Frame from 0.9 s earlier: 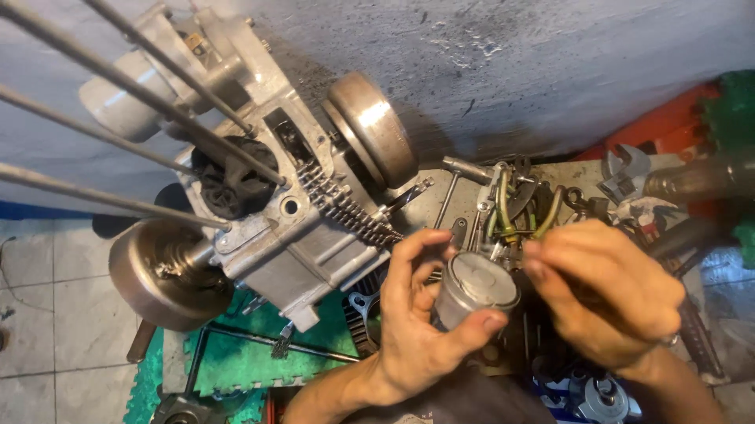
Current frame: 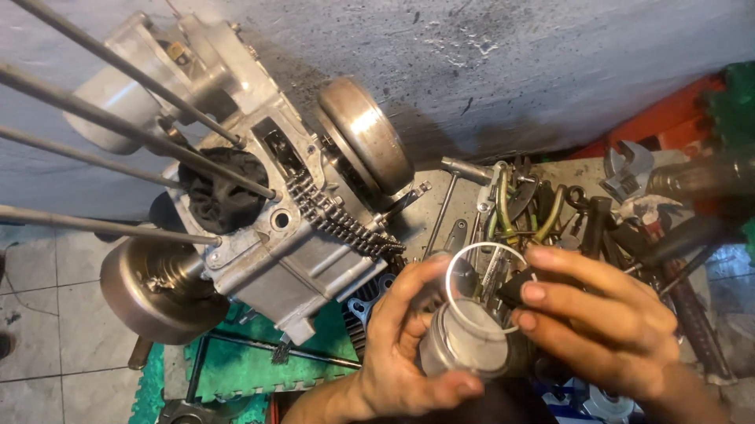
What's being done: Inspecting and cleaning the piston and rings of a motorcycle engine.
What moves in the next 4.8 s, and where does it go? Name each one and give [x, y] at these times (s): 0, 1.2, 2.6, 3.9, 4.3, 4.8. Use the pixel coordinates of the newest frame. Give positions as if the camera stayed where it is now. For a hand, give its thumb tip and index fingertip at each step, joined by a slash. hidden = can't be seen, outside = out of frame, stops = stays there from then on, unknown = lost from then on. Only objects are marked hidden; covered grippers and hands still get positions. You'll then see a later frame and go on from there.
silver aluminium piston: [464, 344] [466, 366] [456, 299] [483, 319] [475, 315] [490, 324]
thin metal piston ring: [490, 290] [473, 270] [667, 274] [532, 271] [509, 264] [519, 262]
left hand: [469, 390]/[442, 261] [480, 410]/[445, 292] [399, 318]/[464, 252] [476, 381]/[445, 276] [503, 351]/[467, 283] [507, 351]/[476, 299]
right hand: [524, 326]/[528, 311] [517, 249]/[503, 224] [654, 305]/[670, 283] [514, 337]/[561, 279] [500, 322]/[530, 264] [511, 324]/[550, 255]

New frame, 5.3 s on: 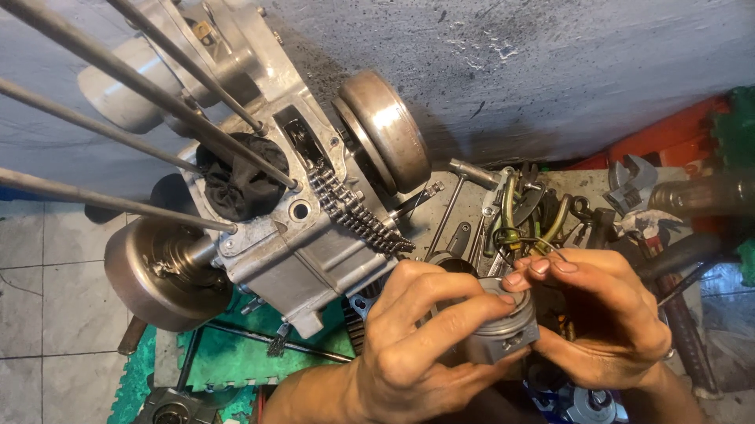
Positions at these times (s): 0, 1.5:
silver aluminium piston: [500, 322] [488, 337]
thin metal piston ring: [531, 266] [543, 312]
left hand: [521, 342]/[503, 298] [462, 381]/[459, 277]
right hand: [519, 320]/[563, 260] [582, 353]/[582, 344]

